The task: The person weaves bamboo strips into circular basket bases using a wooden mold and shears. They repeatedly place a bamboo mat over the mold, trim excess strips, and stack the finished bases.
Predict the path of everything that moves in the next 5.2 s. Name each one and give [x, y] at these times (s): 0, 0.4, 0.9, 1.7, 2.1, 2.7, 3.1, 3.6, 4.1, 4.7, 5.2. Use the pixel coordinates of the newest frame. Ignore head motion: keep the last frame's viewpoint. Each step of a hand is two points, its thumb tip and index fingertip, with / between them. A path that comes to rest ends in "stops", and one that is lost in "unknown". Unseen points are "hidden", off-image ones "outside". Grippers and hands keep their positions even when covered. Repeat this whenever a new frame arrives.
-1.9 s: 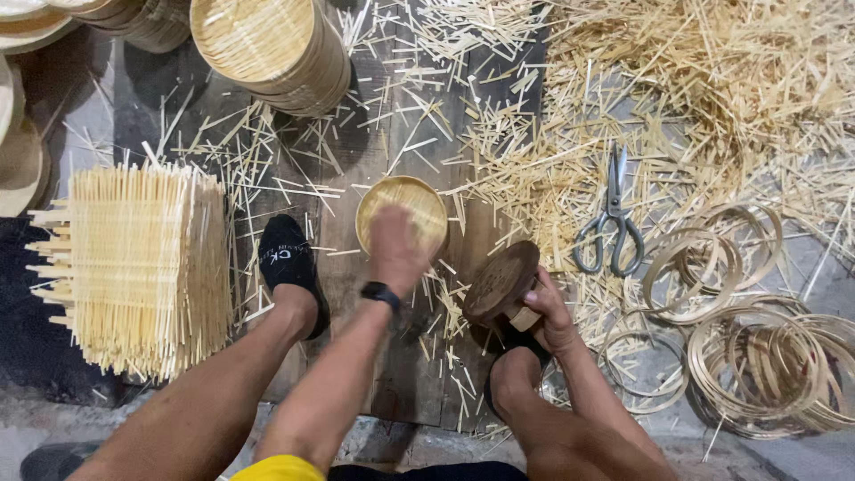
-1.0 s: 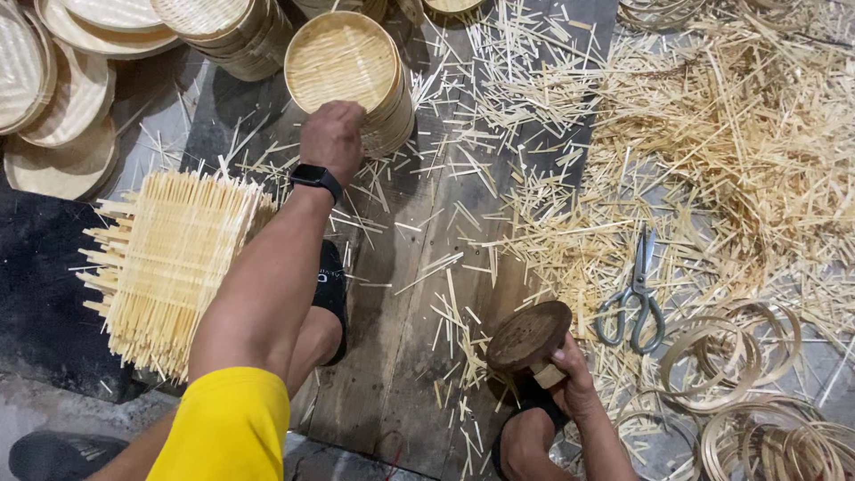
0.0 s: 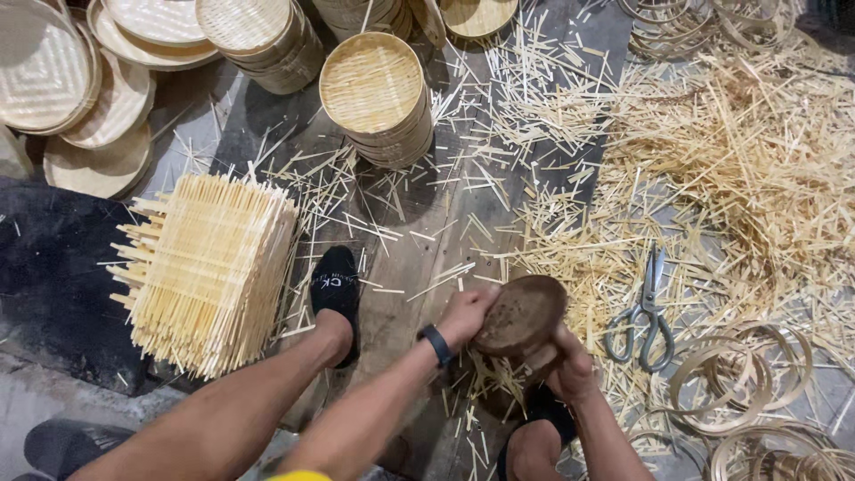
round wooden mold: [518, 318] [501, 302] [502, 299] hidden hidden hidden hidden hidden hidden hidden hidden
woven bamboo mat: [198, 267] [198, 267] [214, 243] [506, 305] [505, 302] [511, 300] [508, 291] [506, 292] [513, 294] [510, 306] [510, 306]
bamboo ring: hidden hidden hidden hidden hidden hidden hidden hidden outside [595, 362] [563, 347]
left hand: [498, 288]/[494, 300] [373, 239]/[362, 214] [211, 239]/[204, 231] [486, 367]/[509, 350] [460, 301]/[433, 272] [480, 300]/[475, 258] [491, 342]/[522, 304] [492, 345]/[526, 307] [528, 350]/[534, 296] [552, 279]/[554, 306] [520, 262]/[519, 286]
right hand: [559, 329]/[528, 310] [540, 322]/[526, 331] [545, 342]/[531, 350] [580, 319]/[558, 311] [544, 326]/[549, 319] [542, 324]/[550, 321] [547, 316]/[557, 311] [574, 324]/[595, 317] outside/[828, 462] [726, 346]/[687, 355] [665, 309]/[637, 354]

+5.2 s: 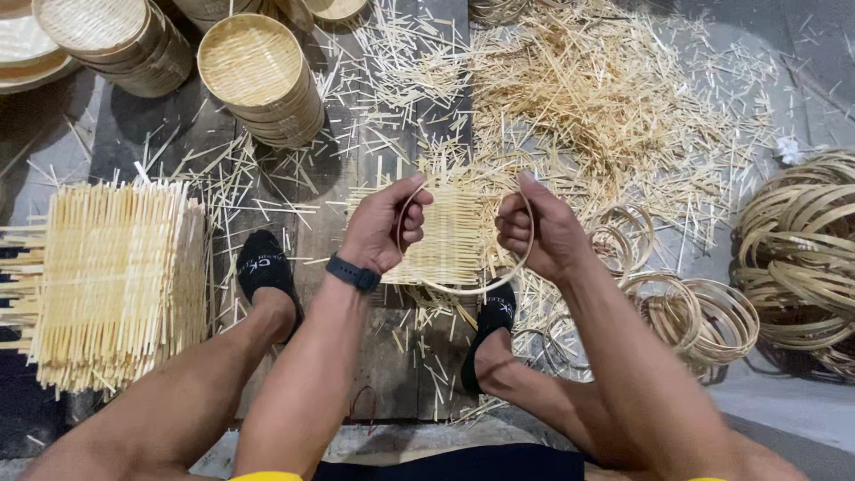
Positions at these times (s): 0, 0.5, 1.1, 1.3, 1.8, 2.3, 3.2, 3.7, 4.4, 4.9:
woven bamboo mat: [430, 232] [430, 232] [430, 232] [430, 232] [430, 232] [430, 232] [430, 232] [430, 232] [416, 205] [416, 220]
bamboo ring: [465, 232] [450, 244] [446, 232] [442, 232] [420, 219] [416, 241] [418, 243] [417, 242] [421, 241] [420, 250]
left hand: [415, 179]/[420, 198] [421, 181]/[420, 203] [391, 183]/[397, 206] [384, 185]/[381, 205] [363, 200]/[370, 203] [377, 236]/[372, 234] [378, 239]/[370, 234] [375, 230]/[373, 229] [410, 202]/[408, 203] [414, 201]/[407, 212]
right hand: [521, 176]/[513, 216] [499, 193]/[501, 225] [506, 188]/[497, 218] [497, 186]/[492, 221] [468, 212]/[469, 205] [460, 231]/[464, 226] [459, 230]/[463, 226] [445, 238]/[457, 226] [403, 283]/[401, 246] [425, 196]/[429, 213]

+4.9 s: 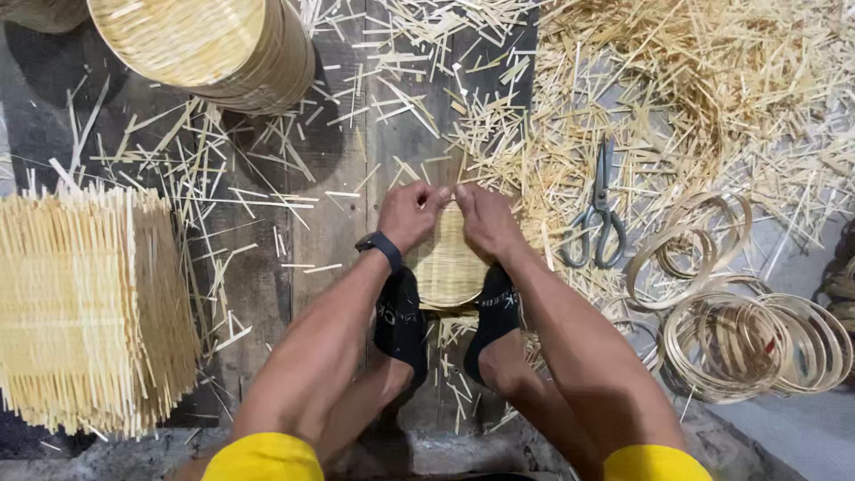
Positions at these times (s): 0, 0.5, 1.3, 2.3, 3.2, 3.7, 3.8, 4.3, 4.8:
round wooden mold: hidden hidden hidden [443, 207] [456, 221] [466, 228] [466, 226] [473, 241] [474, 240]
woven bamboo mat: [449, 257] [451, 254] [433, 257] [471, 259] [478, 230] [484, 238] [484, 236] [489, 246] [491, 246]
metal shears: [598, 206] [598, 206] [598, 206] [598, 206] [586, 229] [525, 228] [524, 223] [536, 223] [548, 226]
left hand: [444, 190]/[434, 200] [440, 194]/[426, 205] [391, 221]/[390, 241] [437, 243]/[449, 233] [470, 260]/[466, 202] [487, 259]/[456, 203] [482, 259]/[453, 203] [473, 282]/[479, 218] [471, 283]/[483, 219]
right hand: [459, 187]/[462, 202] [463, 182]/[462, 206] [387, 204]/[413, 199] [687, 264]/[703, 246] [569, 260]/[577, 255] [529, 249]/[559, 232] [535, 245]/[559, 231] [561, 238]/[571, 227] [551, 248]/[585, 230]

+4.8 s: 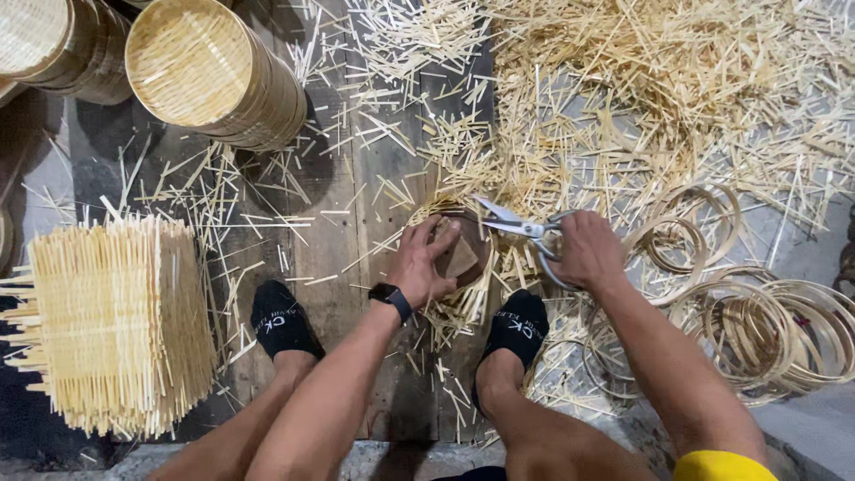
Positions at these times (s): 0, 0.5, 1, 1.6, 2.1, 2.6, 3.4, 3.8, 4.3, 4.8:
metal shears: [532, 230] [524, 229] [512, 225] [510, 228] [511, 228] [509, 233] [523, 237] [515, 233] [515, 234] [607, 268]
left hand: [452, 286]/[458, 225] [460, 266]/[428, 214] [452, 276]/[447, 217] [466, 272]/[459, 228] [467, 279]/[443, 219] [471, 280]/[465, 223] [455, 287]/[444, 223] [452, 295]/[466, 237] [447, 294]/[476, 245] [456, 269]/[416, 216]
right hand: [537, 251]/[570, 231] [532, 248]/[561, 228] [526, 245]/[551, 223] [525, 245]/[548, 228] [524, 249]/[547, 226] [524, 248]/[544, 228] [530, 257]/[554, 234] [539, 258]/[556, 233] [530, 253]/[554, 236] [592, 284]/[606, 287]

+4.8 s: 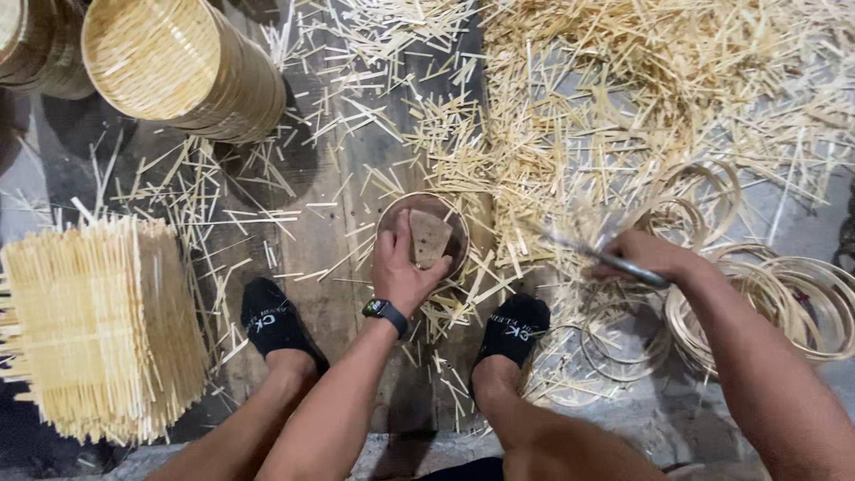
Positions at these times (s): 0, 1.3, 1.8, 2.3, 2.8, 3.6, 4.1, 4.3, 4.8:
round wooden mold: [425, 237] [450, 264] [464, 265] [469, 261] [476, 299] [477, 291] [487, 282] [483, 293] [482, 279]
woven bamboo mat: [423, 237] [451, 258] [465, 259] [466, 253] [474, 278] [478, 270] [483, 265] [482, 270] [484, 256]
metal shears: [601, 257] [597, 181] stops
left hand: [446, 262]/[404, 210] [454, 228]/[442, 208] [466, 224]/[459, 207] [433, 254]/[424, 247] [459, 255]/[458, 234] [457, 267]/[460, 234] [459, 266]/[458, 231] [462, 268]/[468, 244] [460, 252]/[467, 228]
right hand: [586, 273]/[601, 275] [504, 244]/[510, 229] [491, 241]/[497, 236] [492, 228]/[508, 205] [481, 252]/[470, 237] [477, 262]/[464, 241] [504, 254]/[499, 242] [484, 269]/[474, 246] [492, 247]/[485, 234]

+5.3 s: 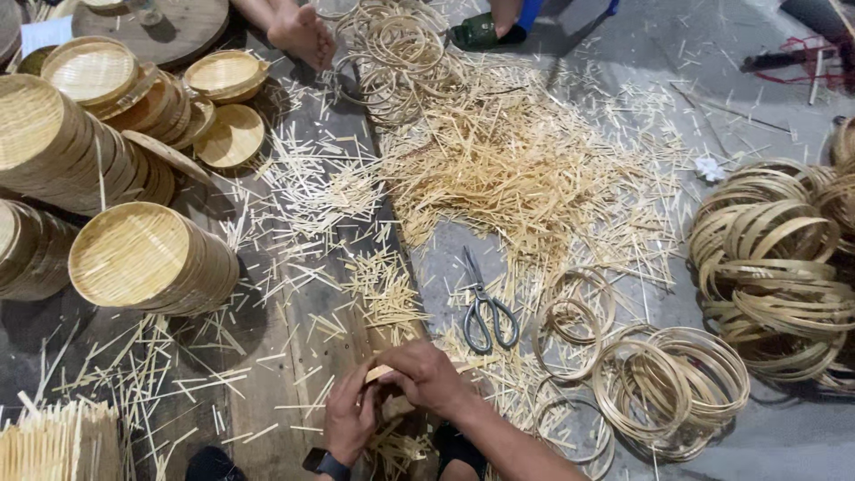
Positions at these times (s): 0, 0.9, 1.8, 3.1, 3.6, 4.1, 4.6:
round wooden mold: [391, 404] [398, 372] [405, 373] [410, 395] stops
woven bamboo mat: [382, 377] [380, 362] [335, 386] [323, 376] [319, 373] [311, 334] [311, 332]
left hand: [372, 388]/[369, 362] [366, 355]/[370, 348] [289, 371]/[295, 374] [279, 339]/[280, 337] [276, 337]/[272, 332] [222, 345]/[239, 349] [357, 354]/[340, 339]
right hand: [382, 375]/[378, 361] [384, 388]/[386, 372] [423, 356]/[420, 347] [431, 398]/[425, 369] stops

